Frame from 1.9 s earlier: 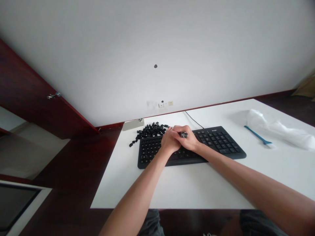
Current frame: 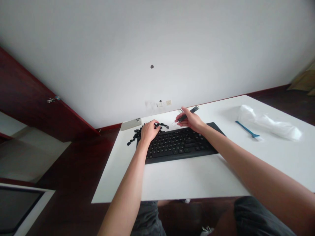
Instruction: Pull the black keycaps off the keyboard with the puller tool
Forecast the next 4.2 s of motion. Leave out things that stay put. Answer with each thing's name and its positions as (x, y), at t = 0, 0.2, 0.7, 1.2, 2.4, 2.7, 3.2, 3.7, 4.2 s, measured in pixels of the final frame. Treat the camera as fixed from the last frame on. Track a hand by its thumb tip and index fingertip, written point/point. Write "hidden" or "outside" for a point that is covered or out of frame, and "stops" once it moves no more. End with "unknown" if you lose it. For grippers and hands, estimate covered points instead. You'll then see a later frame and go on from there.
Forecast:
dark gray keycap puller tool: (188, 114) (186, 116) (184, 118) (188, 120) (186, 120) (183, 123) (184, 132) (185, 117) (185, 116)
left hand: (159, 127)/(159, 124) (164, 126)/(163, 122) (171, 127)/(172, 129) (173, 131)/(174, 131) (174, 133)/(175, 130) (171, 133)/(175, 132) (173, 134)/(175, 134) (180, 132)/(181, 129) (175, 130)/(176, 129)
right hand: (181, 107)/(178, 118) (173, 118)/(175, 121) (174, 127)/(173, 126) (181, 126)/(179, 127) (178, 127)/(177, 127) (177, 129)/(177, 129) (184, 135)/(180, 137) (173, 117)/(177, 124) (174, 120)/(178, 124)

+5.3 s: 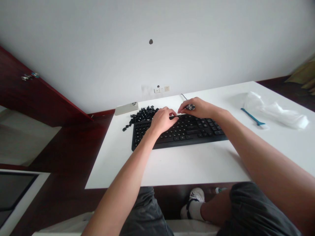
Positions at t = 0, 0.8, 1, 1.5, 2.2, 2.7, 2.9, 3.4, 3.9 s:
dark gray keycap puller tool: (190, 108) (186, 113) (186, 115) (184, 118) (184, 112) (185, 104) (187, 104) (185, 110) (185, 110)
left hand: (176, 117)/(176, 117) (172, 115)/(174, 114) (170, 116)/(174, 116) (177, 120)/(176, 119) (178, 118)/(176, 119) (180, 119)/(179, 117) (178, 119)/(180, 117) stops
right hand: (182, 113)/(179, 114) (188, 114)/(179, 116) (189, 115)/(179, 118) (186, 116)/(179, 118) (176, 117)/(181, 118) (175, 110)/(183, 116) (175, 111)/(181, 117) (178, 115)/(178, 118) (176, 115)/(178, 118)

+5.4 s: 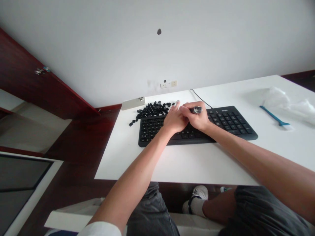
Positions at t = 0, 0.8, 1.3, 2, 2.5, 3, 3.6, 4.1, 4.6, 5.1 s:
dark gray keycap puller tool: (195, 110) (196, 111) (210, 107) (182, 90) (190, 81) (210, 87) (208, 95) (215, 94) (216, 92) (212, 97)
left hand: (186, 115)/(191, 112) (187, 116)/(190, 116) (193, 113)/(195, 114) (167, 105)/(167, 101) (172, 102)/(174, 102) (192, 111)/(194, 112) (193, 108)/(194, 113) (195, 109)/(192, 111) (190, 117)/(190, 116) (190, 116)/(190, 117)
right hand: (179, 108)/(190, 116) (181, 106)/(190, 117) (188, 97)/(204, 110) (181, 95)/(182, 94) (178, 86)/(180, 91) (199, 80)/(198, 87) (204, 82)/(194, 95) (197, 107)/(198, 104) (199, 106)/(201, 103) (196, 109)/(197, 108)

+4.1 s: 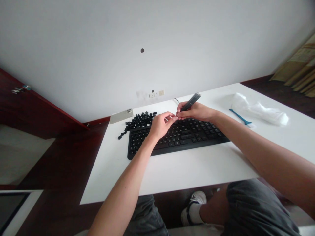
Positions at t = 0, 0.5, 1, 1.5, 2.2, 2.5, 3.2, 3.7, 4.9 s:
dark gray keycap puller tool: (190, 104) (191, 102) (189, 106) (188, 105) (183, 106) (182, 104) (182, 103) (177, 106) (181, 117)
left hand: (176, 117)/(175, 119) (174, 124)/(175, 123) (175, 124)/(175, 124) (174, 123)/(175, 121) (174, 123)/(174, 123) (174, 124)/(174, 122) (174, 124)/(175, 123) (175, 123)/(174, 123) (176, 122)/(175, 120)
right hand: (177, 116)/(179, 113) (180, 115)/(181, 112) (178, 117)/(179, 116) (177, 117)/(178, 117) (175, 117)/(174, 115) (176, 116)/(176, 116) (176, 115)/(177, 116) (174, 117)/(174, 119) (171, 119)/(173, 121)

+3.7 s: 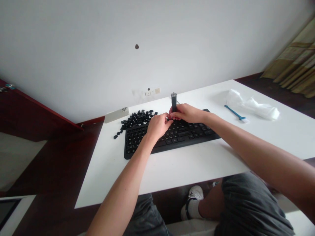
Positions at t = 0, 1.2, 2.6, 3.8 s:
dark gray keycap puller tool: (174, 104) (178, 114) (183, 138) (185, 102)
left hand: (171, 121)/(170, 120) (173, 119)/(171, 118) (174, 125)/(179, 121) (170, 116)/(170, 117)
right hand: (171, 115)/(171, 117) (168, 116)/(169, 119) (165, 127)/(176, 135) (172, 104)/(173, 111)

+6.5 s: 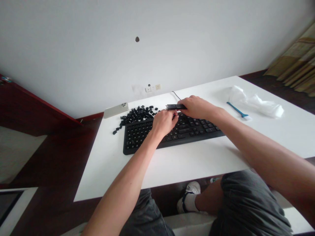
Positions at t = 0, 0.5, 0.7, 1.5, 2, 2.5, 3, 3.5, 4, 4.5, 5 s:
dark gray keycap puller tool: (177, 107) (176, 107) (176, 107) (180, 107) (178, 110) (180, 117) (185, 115) (187, 117) (183, 105) (177, 106) (176, 109)
right hand: (181, 110)/(180, 112) (182, 109)/(180, 111) (182, 109)/(180, 110) (182, 111)/(185, 115) (180, 110)/(177, 113) (186, 113)/(176, 117) (188, 114)/(179, 114) (186, 115)/(182, 118) (170, 113)/(177, 115) (169, 110)/(182, 115) (172, 112)/(181, 115)

